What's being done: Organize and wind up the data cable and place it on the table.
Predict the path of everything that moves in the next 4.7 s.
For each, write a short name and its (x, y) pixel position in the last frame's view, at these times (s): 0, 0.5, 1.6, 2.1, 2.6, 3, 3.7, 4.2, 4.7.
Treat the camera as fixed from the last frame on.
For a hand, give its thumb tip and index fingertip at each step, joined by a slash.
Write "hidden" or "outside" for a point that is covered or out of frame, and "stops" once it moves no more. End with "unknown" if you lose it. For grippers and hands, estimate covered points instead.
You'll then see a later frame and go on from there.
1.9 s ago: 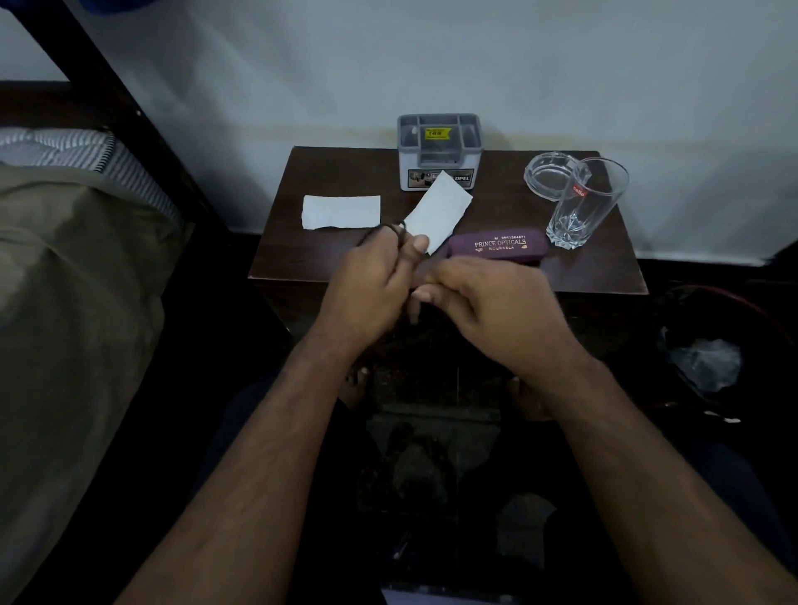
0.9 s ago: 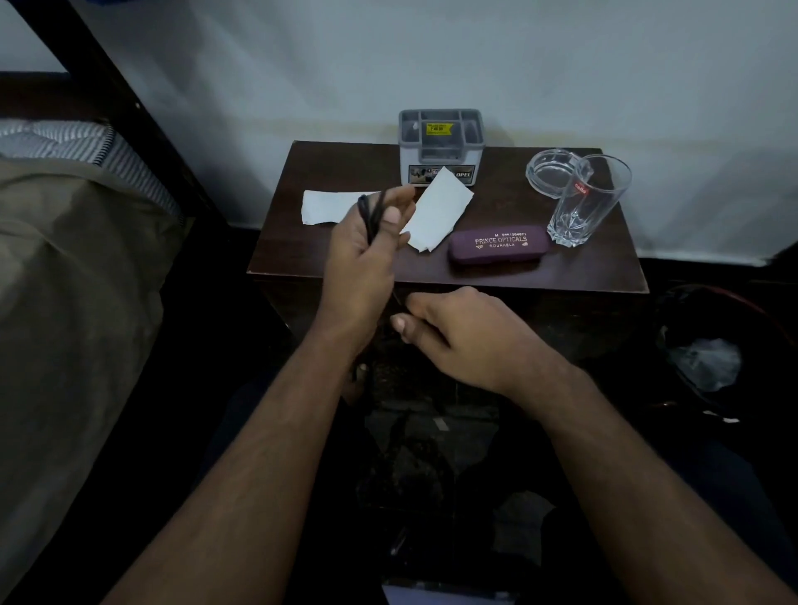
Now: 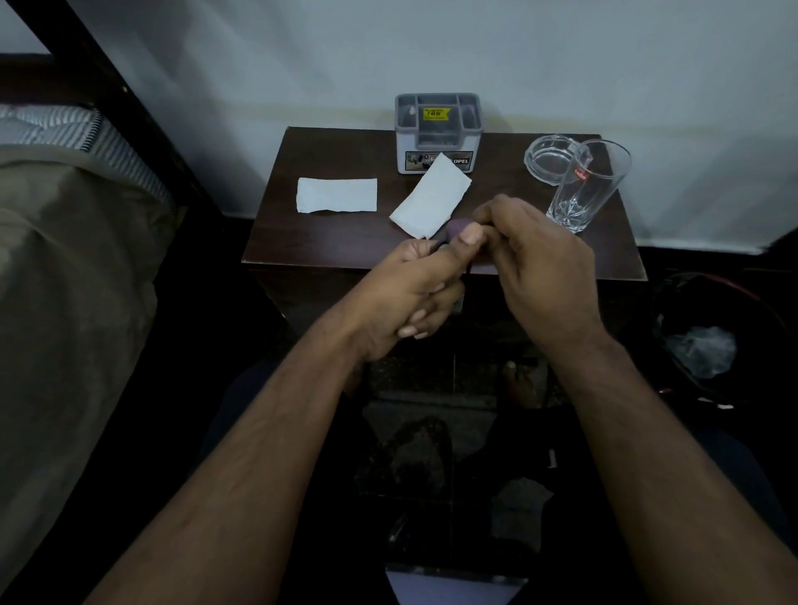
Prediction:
black data cable: (439, 244) (387, 206) (445, 245) (470, 262) (436, 212) (417, 235) (430, 224) (431, 234) (437, 237)
left hand: (475, 231)/(438, 289) (432, 214)/(446, 221) (480, 246)/(437, 294) (453, 215)/(414, 271) (404, 176)/(399, 245) (419, 186)/(427, 238) (412, 203)/(423, 228) (406, 188)/(424, 223) (413, 190)/(420, 227)
right hand: (477, 220)/(478, 231) (410, 296)/(412, 286) (476, 233)/(459, 236) (452, 255)/(435, 257) (435, 228)/(417, 267) (439, 238)/(446, 261) (435, 233)/(447, 260) (463, 220)/(446, 227) (436, 239)/(419, 252)

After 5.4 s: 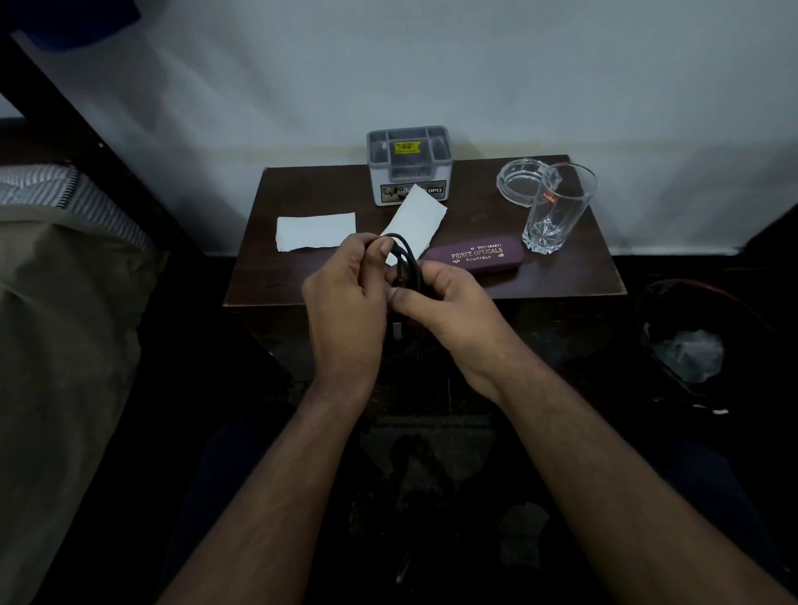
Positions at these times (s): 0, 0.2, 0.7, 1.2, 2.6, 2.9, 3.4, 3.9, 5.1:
black data cable: (404, 266) (394, 269) (399, 275) (396, 266) (417, 260) (405, 260) (378, 242) (375, 231) (344, 234)
left hand: (382, 240)/(391, 252) (364, 231)/(383, 251) (377, 238)/(396, 255) (368, 236)/(373, 247) (396, 230)/(404, 265) (376, 230)/(385, 262) (345, 239)/(369, 252) (347, 233)/(373, 247) (338, 247)/(376, 257)
right hand: (386, 295)/(380, 288) (403, 294)/(380, 260) (387, 294)/(392, 250) (388, 302)/(393, 238) (451, 244)/(454, 241) (437, 257)/(423, 236) (399, 270)/(419, 278) (393, 286)/(416, 273) (397, 309)/(406, 297)

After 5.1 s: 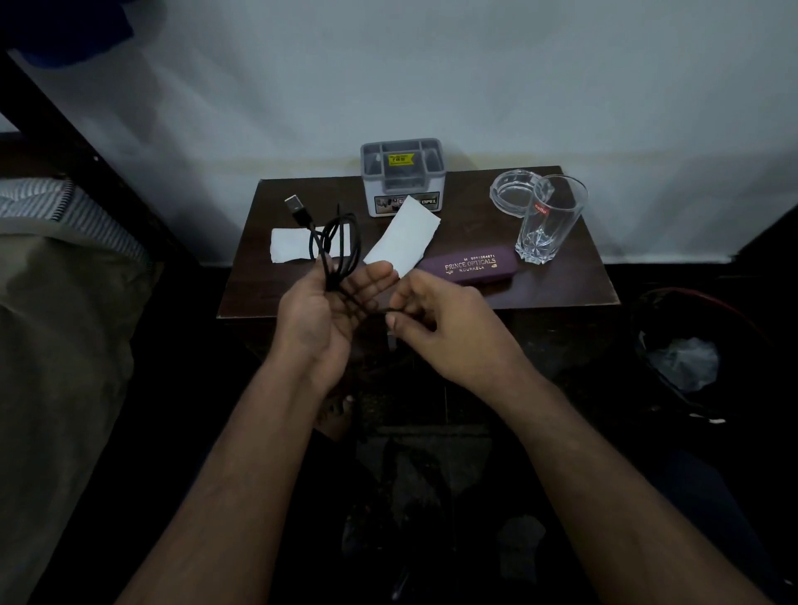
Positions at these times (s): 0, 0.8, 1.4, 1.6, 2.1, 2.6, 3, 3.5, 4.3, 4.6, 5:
black data cable: (335, 247) (392, 265) (386, 256) (387, 254) (370, 264) (383, 271) (363, 271) (316, 266) (311, 200) (307, 188) (311, 195)
left hand: (330, 259)/(368, 270) (386, 267)/(373, 289) (364, 250)/(370, 278) (372, 248)/(373, 275) (353, 246)/(371, 267) (360, 255)/(378, 267) (329, 259)/(352, 274) (296, 263)/(302, 263) (294, 196)/(294, 195) (284, 198)/(284, 186) (291, 199)/(284, 188)
right hand: (389, 321)/(397, 309) (400, 274)/(409, 249) (383, 299)/(376, 261) (402, 301)/(389, 271) (388, 300)/(381, 269) (408, 266)/(425, 243) (386, 259)/(396, 243) (345, 270)/(356, 257) (331, 209)/(331, 197) (323, 200)/(325, 183) (323, 208)/(327, 193)

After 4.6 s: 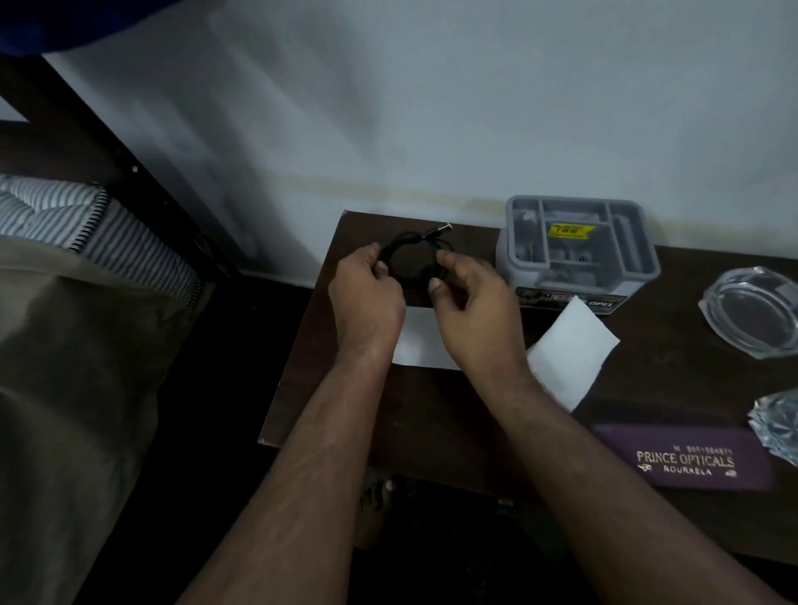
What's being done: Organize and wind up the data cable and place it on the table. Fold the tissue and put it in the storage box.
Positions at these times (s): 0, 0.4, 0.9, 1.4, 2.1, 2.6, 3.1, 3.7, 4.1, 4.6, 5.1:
black data cable: (415, 258) (417, 265) (424, 274) stops
white tissue: (418, 339) (418, 339) (418, 339) (418, 339) (418, 339) (432, 374) (446, 367) (523, 329) (525, 295) (461, 284) (490, 371)
white tissue: (571, 353) (571, 353) (571, 353) (571, 353) (556, 361) (563, 366) (563, 366) (531, 390) (554, 372) (561, 362) (545, 368)
left hand: (377, 266)/(378, 241) (386, 265)/(378, 241) (423, 292)/(419, 276) (485, 344)/(485, 339) (467, 362)/(470, 342) (414, 358)/(405, 332) (436, 357)/(419, 345) (517, 321)/(517, 281) (499, 314)/(522, 259) (479, 254)/(481, 272) (529, 282)/(527, 317)
right hand: (437, 280)/(442, 249) (432, 287)/(438, 258) (503, 343)/(490, 328) (544, 402)/(543, 373) (489, 396)/(497, 393) (456, 363)/(452, 345) (476, 363)/(468, 353) (576, 360)/(595, 341) (602, 311)/(604, 268) (604, 293)/(609, 260) (584, 284)/(581, 253)

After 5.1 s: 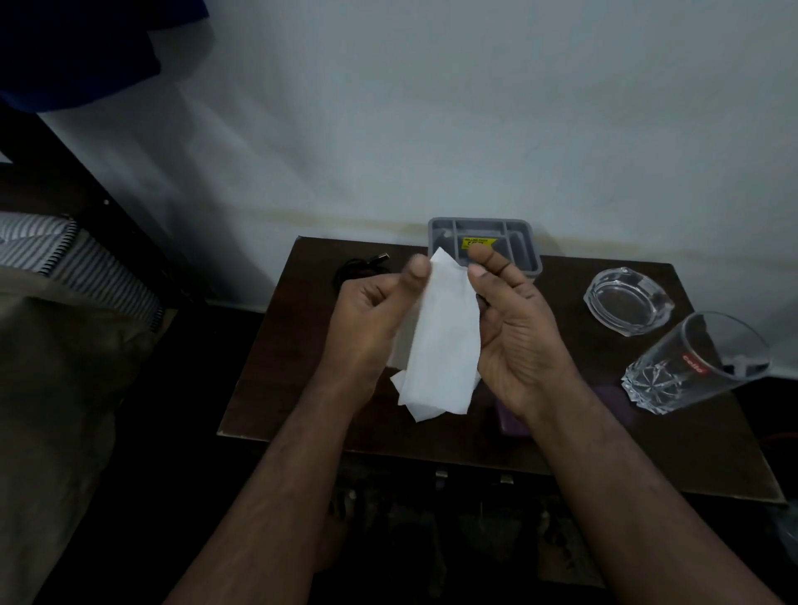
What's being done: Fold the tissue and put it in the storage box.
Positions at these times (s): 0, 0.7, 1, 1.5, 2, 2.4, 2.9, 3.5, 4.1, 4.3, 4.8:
white tissue: (403, 339) (433, 290) (445, 269) (437, 265) (441, 270) (444, 275) hidden hidden hidden hidden hidden
white tissue: (443, 334) (438, 337) (431, 332) (425, 365) (445, 332) (443, 349) (444, 338) (432, 344) (368, 314) (358, 310) (360, 312)
white tissue: (421, 410) (421, 410) (421, 410) (421, 410) (421, 410) (421, 410) (421, 410) (421, 410) (413, 387) (441, 360) (424, 372)
left hand: (423, 268)/(434, 302) (434, 291)/(431, 334) (427, 278)/(445, 293) (419, 293)/(386, 244) (430, 300)/(450, 278) (432, 300)/(454, 284) (432, 312)/(457, 293) (428, 307)/(437, 291) (332, 274)/(336, 271) (321, 270)/(326, 268) (326, 271)/(329, 269)
right hand: (467, 271)/(465, 250) (440, 298)/(441, 272) (452, 298)/(456, 295) (436, 309)/(429, 310) (479, 283)/(477, 273) (456, 294)/(452, 292) (465, 289)/(464, 278) (453, 289)/(454, 287) (416, 365)/(422, 368) (393, 383)/(398, 378) (397, 372)/(398, 376)

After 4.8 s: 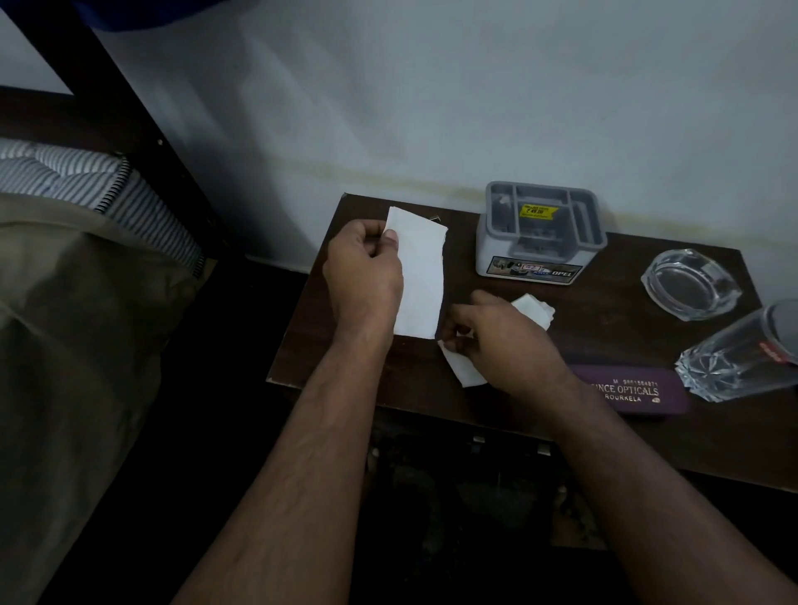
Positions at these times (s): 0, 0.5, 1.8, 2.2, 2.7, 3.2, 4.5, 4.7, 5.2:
white tissue: (499, 334) (494, 332) (516, 285) (392, 261) (391, 270) (396, 253) hidden hidden hidden
white tissue: hidden (453, 346) (453, 346) (453, 346) (472, 298) (447, 281) (622, 139) (612, 141) (580, 150)
left hand: (384, 227)/(388, 225) (392, 229)/(397, 230) (505, 260)/(498, 259) (373, 225)/(369, 228) (378, 239)/(375, 242) (417, 261)/(423, 266) (473, 152)/(541, 155) (482, 158)/(545, 157) (486, 150)/(526, 156)
right hand: (445, 337)/(446, 341) (479, 303)/(481, 307) (531, 230)/(545, 214) (456, 329)/(458, 311) (476, 276)/(487, 283) (451, 248)/(469, 209) (569, 174)/(603, 165) (558, 168)/(571, 170) (538, 188)/(552, 180)

